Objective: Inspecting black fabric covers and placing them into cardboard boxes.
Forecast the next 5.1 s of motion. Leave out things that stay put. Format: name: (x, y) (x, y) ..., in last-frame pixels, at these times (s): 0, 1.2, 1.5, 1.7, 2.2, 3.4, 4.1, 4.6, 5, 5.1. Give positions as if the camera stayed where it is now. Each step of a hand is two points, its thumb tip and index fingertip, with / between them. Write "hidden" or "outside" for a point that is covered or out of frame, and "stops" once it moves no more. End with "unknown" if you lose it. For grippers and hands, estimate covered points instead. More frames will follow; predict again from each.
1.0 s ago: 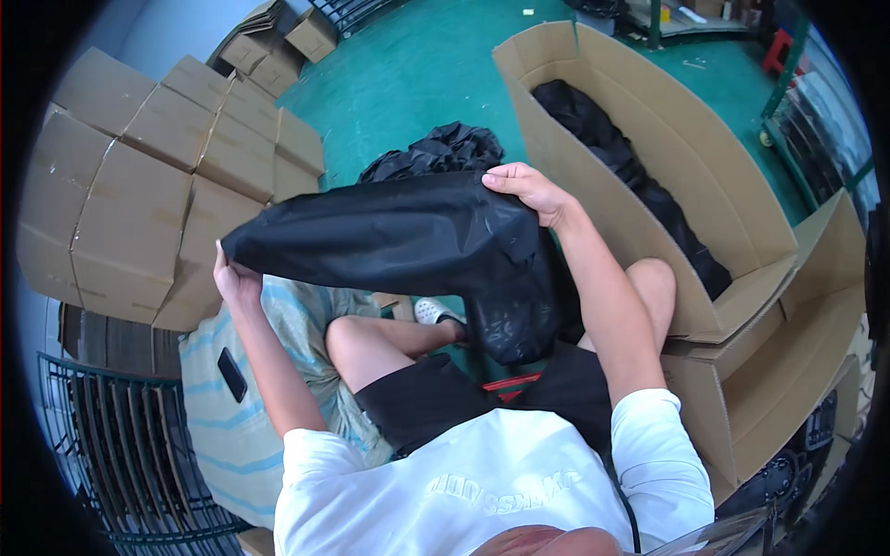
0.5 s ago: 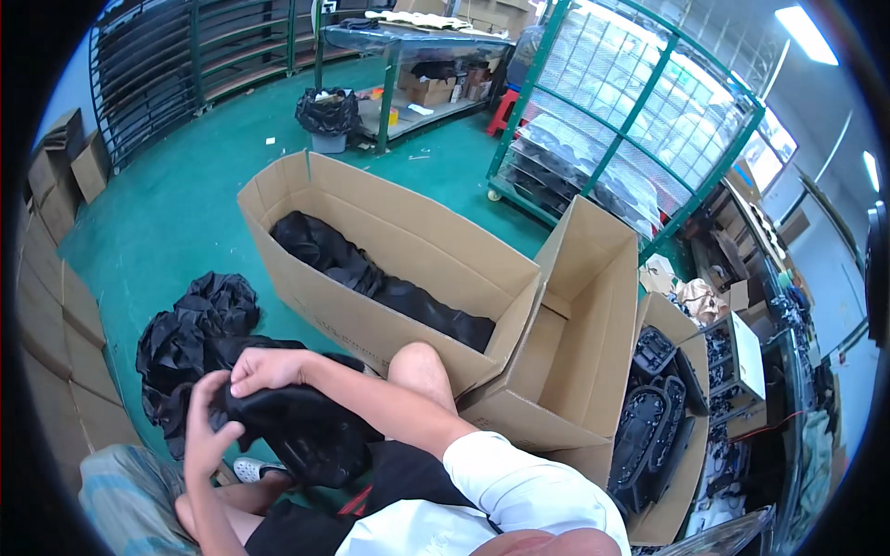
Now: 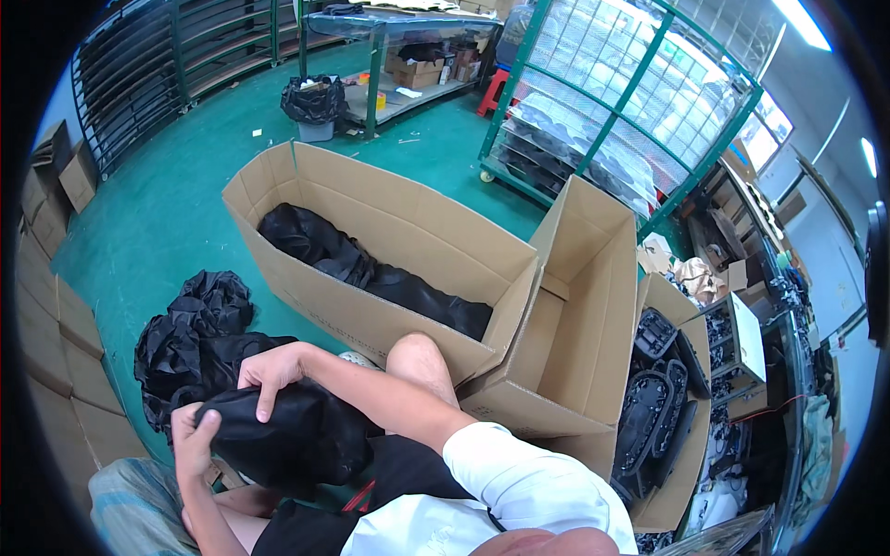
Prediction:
black fabric cover: (271, 431) (287, 437) (266, 438) (268, 431) (217, 428) (287, 523) (283, 425) (302, 411) stops
left hand: (215, 414)/(216, 421) (270, 476)/(273, 439) (209, 477)/(224, 427) (168, 459)/(184, 420) (133, 443)/(147, 404) outside (205, 402)/(216, 398) (231, 367)/(241, 370) (242, 366)/(248, 371) (243, 368)/(247, 375)
right hand: (264, 423)/(254, 419) (237, 375)/(241, 390) (272, 365)/(244, 384) (293, 345)/(246, 360) (249, 396)/(224, 386) (390, 483)/(387, 479) (292, 362)/(291, 369) (289, 320)/(290, 329) (292, 330)/(301, 333) (293, 329)/(302, 330)

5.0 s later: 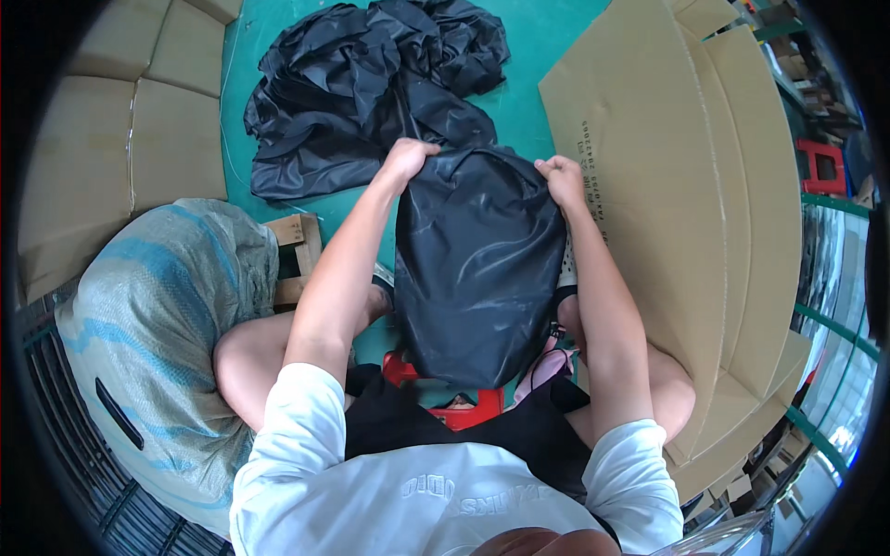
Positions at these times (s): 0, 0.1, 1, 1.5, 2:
left hand: (436, 147)/(438, 156) (432, 147)/(429, 154) (410, 238)/(411, 239) (448, 331)/(448, 320) (440, 324)/(443, 316)
right hand: (537, 161)/(543, 174) (537, 159)/(545, 171) (558, 244)/(553, 239) (535, 307)/(524, 312) (538, 310)/(548, 306)

